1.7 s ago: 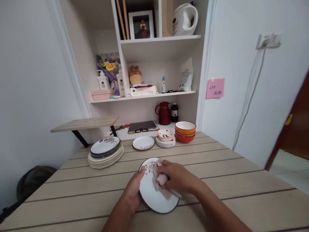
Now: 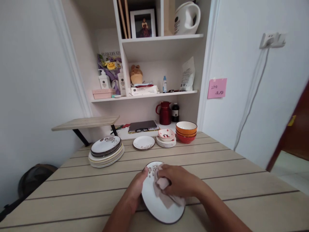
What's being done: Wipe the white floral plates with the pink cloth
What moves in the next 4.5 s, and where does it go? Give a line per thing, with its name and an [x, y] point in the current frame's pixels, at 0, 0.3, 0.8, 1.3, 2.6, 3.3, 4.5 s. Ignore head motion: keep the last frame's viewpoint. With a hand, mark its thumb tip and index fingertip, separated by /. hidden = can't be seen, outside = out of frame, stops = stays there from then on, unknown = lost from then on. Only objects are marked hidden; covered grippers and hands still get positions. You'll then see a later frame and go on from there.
white floral plate: [163, 193] [160, 191] [163, 194] [163, 195] [165, 199] stops
pink cloth: [164, 187] [149, 185] [160, 181] [157, 169] [157, 185] [154, 187] [155, 171]
right hand: [165, 193]/[162, 185] [151, 187]/[146, 181] [162, 183]/[158, 178] [161, 170]/[157, 166] [159, 186]/[154, 181] [155, 189]/[149, 182] [157, 175]/[154, 171]

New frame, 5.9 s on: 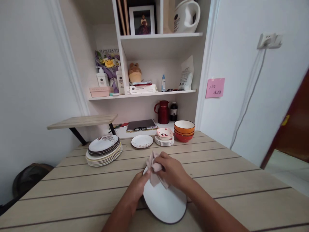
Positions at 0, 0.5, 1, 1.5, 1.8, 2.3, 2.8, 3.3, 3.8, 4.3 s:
white floral plate: [164, 193] [154, 173] [153, 172] [155, 173] [154, 173] [157, 176] [155, 173] [156, 173] [159, 176] [161, 182]
pink cloth: [154, 169] [152, 181] [157, 175] [156, 164] [151, 179] [161, 171] [153, 164] [150, 179] [159, 168] [153, 167]
left hand: [153, 169]/[157, 171] [146, 166]/[149, 163] [146, 166]/[148, 162] [147, 166]/[151, 163] [147, 165]/[152, 163] [146, 166]/[151, 162] [146, 166]/[150, 161] [146, 166]/[150, 161] [147, 168]/[152, 162] [151, 169]/[155, 163]
right hand: [159, 171]/[155, 168] [155, 189]/[152, 185] [163, 180]/[157, 179] [162, 170]/[157, 166] [156, 185]/[151, 181] [164, 175]/[159, 169] [155, 168]/[151, 160] [153, 184]/[148, 177] [163, 171]/[158, 162] [155, 169]/[149, 159]

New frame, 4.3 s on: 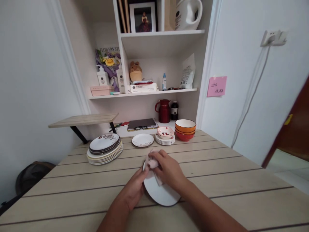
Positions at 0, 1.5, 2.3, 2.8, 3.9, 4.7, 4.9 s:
white floral plate: [162, 180] [169, 203] [176, 207] [177, 210] [174, 208] [157, 169] [154, 169]
pink cloth: [153, 165] [156, 174] [166, 174] [162, 178] [161, 171] [156, 162] [153, 166]
left hand: [151, 167]/[155, 162] [155, 171]/[161, 176] [161, 177]/[166, 187] [161, 178]/[165, 190] [160, 176]/[164, 183] [146, 164]/[147, 159] [146, 164]/[146, 159]
right hand: [156, 168]/[149, 158] [161, 174]/[153, 168] [164, 167]/[166, 168] [163, 173]/[162, 172] [162, 167]/[161, 167] [162, 159]/[158, 149] [160, 171]/[154, 156]

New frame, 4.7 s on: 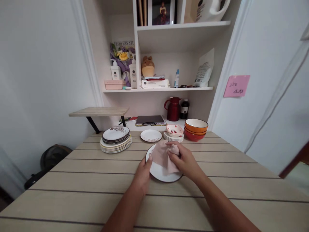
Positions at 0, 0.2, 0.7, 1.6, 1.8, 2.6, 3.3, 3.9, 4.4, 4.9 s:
white floral plate: [165, 163] [162, 162] [160, 159] [158, 161] [157, 161] [158, 164] [159, 163] [157, 162] [159, 166] [163, 173]
pink cloth: [165, 156] [161, 160] [159, 156] [156, 161] [157, 161] [150, 159] [154, 150] [153, 156] [157, 164] [162, 179]
left hand: [155, 157]/[155, 153] [154, 157]/[154, 153] [154, 158]/[154, 152] [153, 162]/[152, 150] [152, 159]/[154, 152] [148, 154]/[152, 152] [148, 154]/[152, 151] [149, 154]/[152, 151] [151, 157]/[154, 154] [155, 161]/[157, 158]
right hand: [171, 154]/[167, 145] [167, 165]/[162, 151] [160, 158]/[159, 155] [163, 165]/[157, 164] [164, 166]/[159, 160] [158, 164]/[151, 157] [158, 157]/[154, 153] [155, 162]/[152, 155] [164, 171]/[158, 165] [168, 184]/[161, 177]

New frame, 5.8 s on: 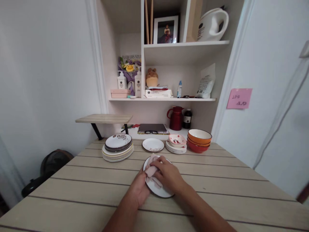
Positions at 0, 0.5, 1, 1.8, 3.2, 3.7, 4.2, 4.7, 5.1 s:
white floral plate: [160, 176] [161, 176] [160, 174] [160, 176] [160, 167] [166, 162] [163, 167] [164, 170] [167, 173]
pink cloth: [151, 171] [151, 174] [155, 182] [153, 168] [156, 171] [163, 164] [147, 163] [143, 166] [142, 171]
left hand: [152, 166]/[155, 162] [152, 165]/[157, 164] [151, 165]/[157, 164] [151, 164]/[157, 163] [140, 160]/[138, 157] [165, 176]/[159, 160] [144, 165]/[143, 162] [140, 162]/[137, 155] [139, 159]/[140, 159]
right hand: [157, 173]/[152, 166] [156, 178]/[151, 170] [160, 187]/[157, 176] [158, 174]/[155, 161] [168, 160]/[163, 162] [172, 156]/[169, 157] [170, 158]/[166, 156] [170, 160]/[167, 157] [172, 160]/[168, 157]

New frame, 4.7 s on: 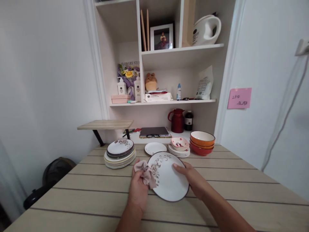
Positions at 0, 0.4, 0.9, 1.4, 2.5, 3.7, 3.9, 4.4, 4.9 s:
white floral plate: [168, 176] [171, 178] [170, 181] [164, 171] [168, 178] [162, 169] [169, 172] [165, 174] [166, 166]
pink cloth: [146, 173] [145, 178] [152, 181] [150, 180] [153, 179] [147, 178] [152, 179] [147, 175] [153, 180]
left hand: [143, 168]/[139, 161] [142, 165]/[143, 165] [157, 172]/[153, 167] [153, 169]/[153, 167] [158, 174]/[156, 167] [149, 169]/[145, 166] [158, 174]/[156, 169] [150, 167]/[145, 162] [156, 169]/[153, 163]
right hand: [173, 165]/[170, 162] [175, 165]/[171, 161] [173, 167]/[167, 164] [174, 162]/[170, 161] [171, 171]/[171, 173] [177, 160]/[176, 154] [173, 171]/[170, 163] [171, 166]/[169, 165] [177, 159]/[173, 154]

